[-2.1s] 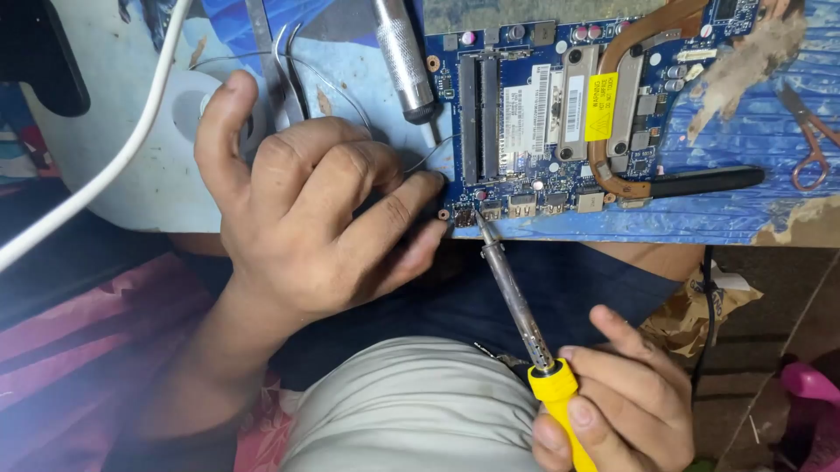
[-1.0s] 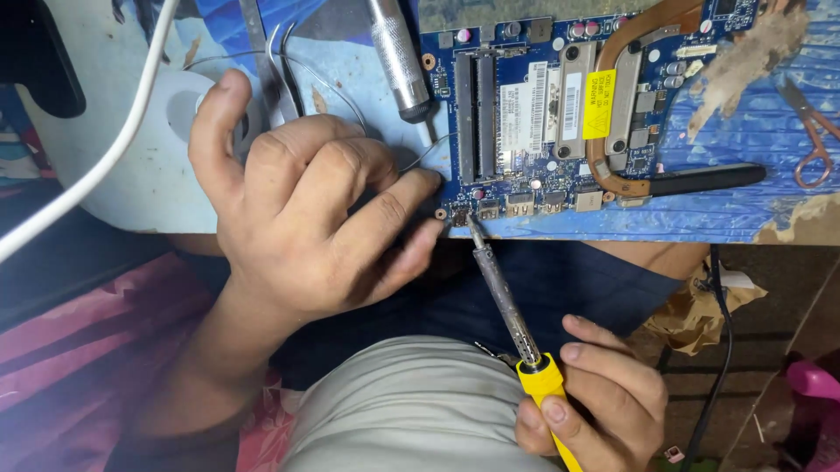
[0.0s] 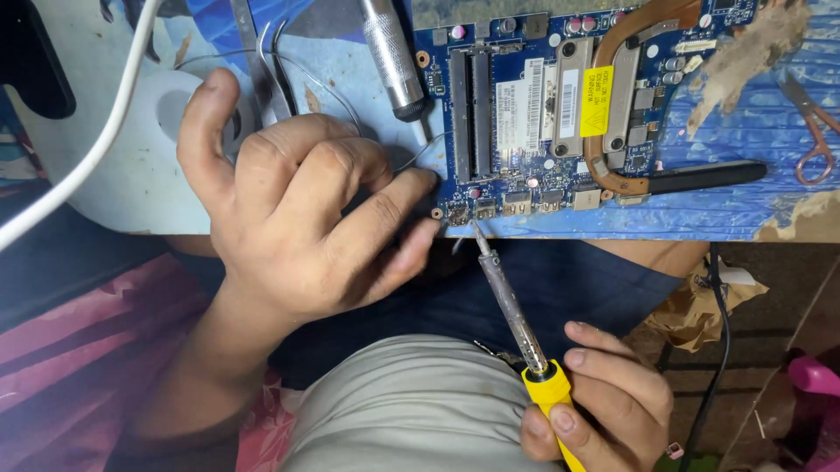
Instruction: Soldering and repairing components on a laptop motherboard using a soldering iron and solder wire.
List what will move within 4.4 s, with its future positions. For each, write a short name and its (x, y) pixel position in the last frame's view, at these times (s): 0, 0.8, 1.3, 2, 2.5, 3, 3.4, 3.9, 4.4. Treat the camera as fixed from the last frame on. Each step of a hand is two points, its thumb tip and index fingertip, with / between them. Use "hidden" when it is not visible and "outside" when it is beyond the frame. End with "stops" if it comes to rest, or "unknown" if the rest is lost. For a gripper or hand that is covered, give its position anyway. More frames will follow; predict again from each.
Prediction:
yellow-handled soldering iron: (538, 367) (533, 359) (536, 360) (534, 358) (558, 353) (537, 357) stops
right hand: (543, 417)/(563, 408) (537, 407)/(557, 397) (542, 407)/(563, 399) (542, 408)/(560, 398) (567, 398)/(587, 390) (544, 402)/(563, 395) stops

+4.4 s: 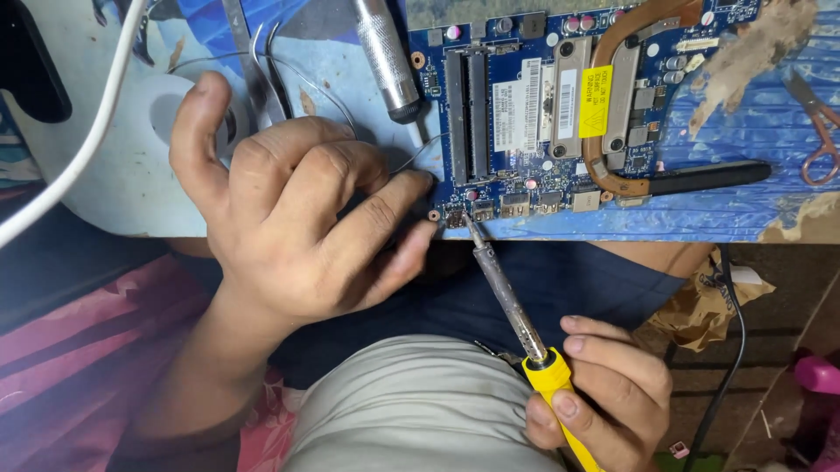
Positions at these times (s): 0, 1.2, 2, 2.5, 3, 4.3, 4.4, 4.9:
yellow-handled soldering iron: (538, 357) (614, 332) (602, 332) (586, 349) (576, 361) (740, 307) (746, 285) (698, 209)
right hand: (548, 400)/(566, 393) (660, 394)/(684, 361) (644, 388)/(672, 365) (629, 399)/(651, 385) (598, 399)/(620, 395) (688, 348)/(694, 368) (679, 322)/(686, 341) (568, 215)/(616, 262)

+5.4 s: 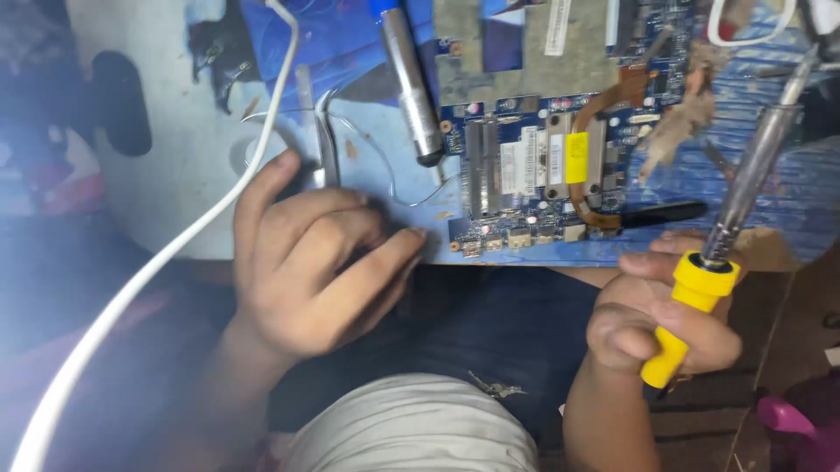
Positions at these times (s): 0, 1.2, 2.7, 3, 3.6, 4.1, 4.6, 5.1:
yellow-handled soldering iron: (711, 260) outside outside outside outside outside outside outside
blue laptop motherboard: (547, 108) (553, 81) (544, 50) (543, 39) (541, 7) outside outside outside
left hand: (422, 241)/(412, 234) (665, 230)/(679, 170) (600, 209)/(611, 170) (601, 203)/(610, 150) (619, 188)/(595, 134) (628, 182)/(585, 112) (620, 137)/(594, 89) outside
right hand: (652, 314)/(667, 271) outside outside outside outside outside outside outside

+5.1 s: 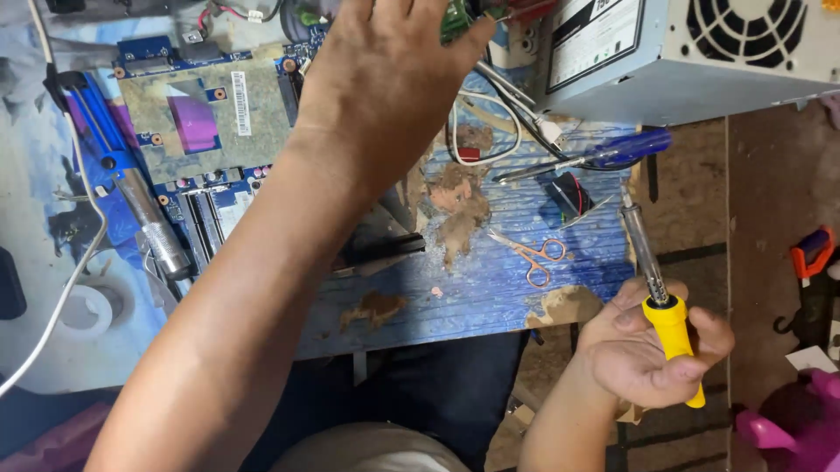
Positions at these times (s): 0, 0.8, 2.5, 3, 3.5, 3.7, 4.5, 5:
yellow-handled soldering iron: (660, 300) (658, 304) (660, 299) (670, 295) (673, 297) (678, 300) (708, 304) (734, 301)
green circuit board strip: (454, 18) (419, 15) hidden hidden (373, 36) (378, 35) (400, 31) (400, 31)
short white USB cable: (486, 115) (431, 132) hidden hidden (417, 83) (415, 84) (444, 86) (444, 86)
LED panel on metal arm: (501, 81) (435, 123) hidden hidden hidden (373, 138) (380, 139) (380, 139)
left hand: (407, 55)/(478, 19) (399, 79)/(405, 75) unknown
right hand: (694, 358)/(693, 318) (694, 363)/(692, 319) (700, 360)/(694, 315) (708, 355)/(704, 312) (710, 358)/(707, 314) (714, 363)/(713, 317) (722, 368)/(736, 319) (726, 369)/(752, 332)

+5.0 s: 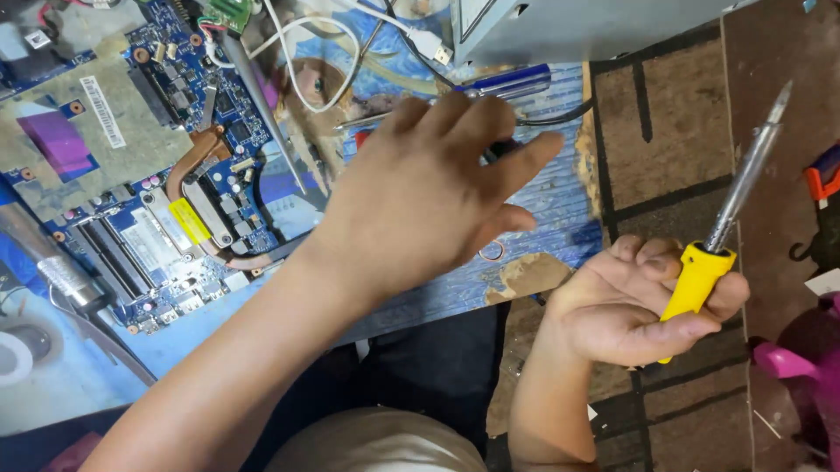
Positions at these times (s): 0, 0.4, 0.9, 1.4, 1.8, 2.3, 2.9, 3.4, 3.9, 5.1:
yellow-handled soldering iron: (713, 249) (707, 248) (705, 250) (706, 255) (705, 255) (709, 254) (706, 251) (717, 240) (704, 240) (716, 227)
blue-handled screwdriver: (466, 93) (466, 93) (466, 93) (480, 208) (460, 227) (449, 245) (411, 204) stops
small black component with red wire: (496, 151) (468, 156) (433, 162) (396, 168) (385, 176) (380, 183) (376, 201) (373, 215) stops
LED panel on metal arm: (269, 118) (269, 118) (269, 118) (269, 118) (269, 118) (269, 118) (269, 118) (264, 82) (258, 43) (344, 145)
left hand: (516, 221)/(531, 135) (402, 132)/(402, 123) (475, 172)/(486, 108) (445, 183)/(453, 163) (441, 202)/(444, 182) (437, 212)/(440, 189) (427, 249)/(397, 168) (397, 181)/(301, 66) (388, 204)/(345, 116) (228, 301)/(135, 192)
right hand: (707, 325)/(734, 281) (712, 333)/(730, 280) (710, 332)/(729, 282) (706, 338)/(722, 285) (706, 339)/(724, 286) (709, 337)/(704, 289) (707, 332)/(706, 284) (702, 314)/(742, 264) (652, 314)/(655, 261) (710, 313)/(736, 248)

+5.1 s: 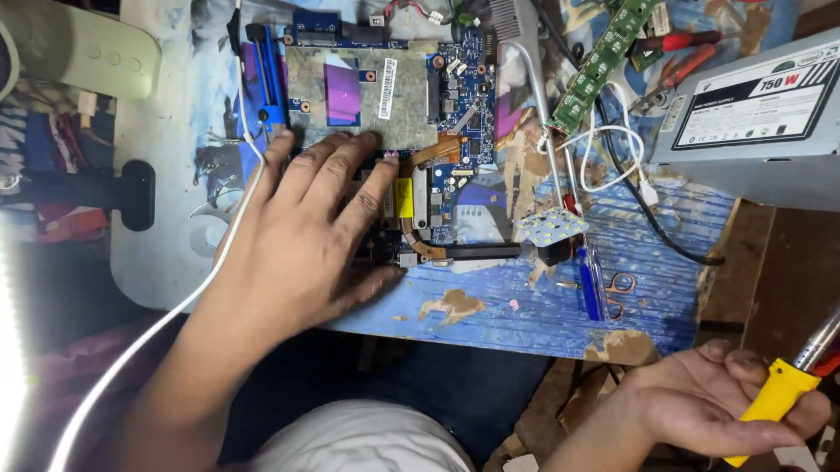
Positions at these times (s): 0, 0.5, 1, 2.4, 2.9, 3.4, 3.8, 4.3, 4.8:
yellow-handled soldering iron: (801, 367) (800, 366) (799, 365) (794, 359) (793, 361) (788, 364) (787, 362) (782, 355) (786, 354)
blue laptop motherboard: (381, 142) (381, 137) (388, 141) hidden (370, 175) (519, 249) (533, 326) (495, 323) (488, 304)
left hand: (397, 271)/(391, 158) (436, 279)/(452, 212) (469, 260)/(473, 221) unknown
right hand: (778, 437)/(811, 390) (778, 440)/(804, 392) (783, 439)/(801, 388) (776, 431)/(807, 393) (771, 430)/(804, 398) (770, 427)/(797, 398) (772, 425)/(796, 399) (768, 428)/(792, 385) (771, 423)/(796, 379)

